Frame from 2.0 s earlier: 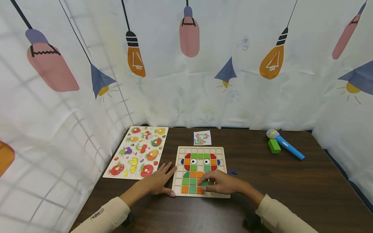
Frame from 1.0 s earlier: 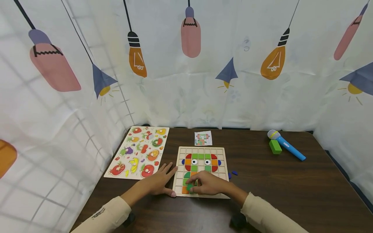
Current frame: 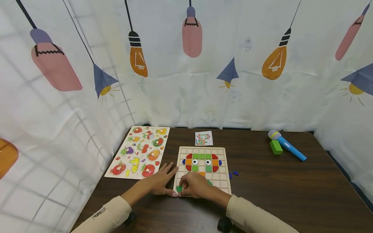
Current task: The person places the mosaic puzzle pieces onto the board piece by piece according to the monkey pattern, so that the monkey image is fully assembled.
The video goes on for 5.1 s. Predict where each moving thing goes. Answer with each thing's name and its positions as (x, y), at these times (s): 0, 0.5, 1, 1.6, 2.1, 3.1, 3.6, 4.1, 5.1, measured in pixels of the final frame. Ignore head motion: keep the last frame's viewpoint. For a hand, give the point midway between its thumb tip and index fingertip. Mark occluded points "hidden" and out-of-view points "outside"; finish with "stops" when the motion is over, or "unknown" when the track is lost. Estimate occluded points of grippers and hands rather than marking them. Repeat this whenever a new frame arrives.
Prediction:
blue semicircle mosaic piece: (236, 173) (236, 173) (236, 173) (236, 173) (235, 172) (233, 172) (206, 174) (186, 176) (179, 180)
right hand: (173, 194) (174, 193) (175, 191) (215, 170) (232, 172) (226, 176) (197, 179) (178, 180) (171, 184)

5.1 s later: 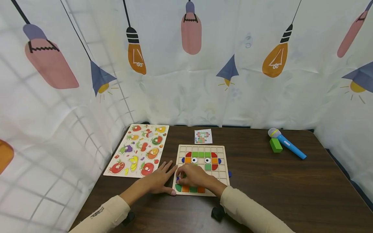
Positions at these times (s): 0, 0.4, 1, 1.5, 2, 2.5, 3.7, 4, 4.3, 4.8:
blue semicircle mosaic piece: (230, 174) (230, 174) (230, 174) (230, 174) (230, 173) (233, 174) (233, 173) (230, 172) (219, 170) (191, 169)
right hand: (170, 182) (172, 182) (174, 177) (211, 167) (225, 171) (227, 173) (227, 176) (223, 175) (212, 174) (183, 172)

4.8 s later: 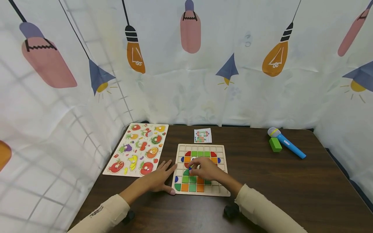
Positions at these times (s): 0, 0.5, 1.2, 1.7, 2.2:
blue semicircle mosaic piece: (190, 168) (180, 170) stops
right hand: (182, 172) (172, 173) stops

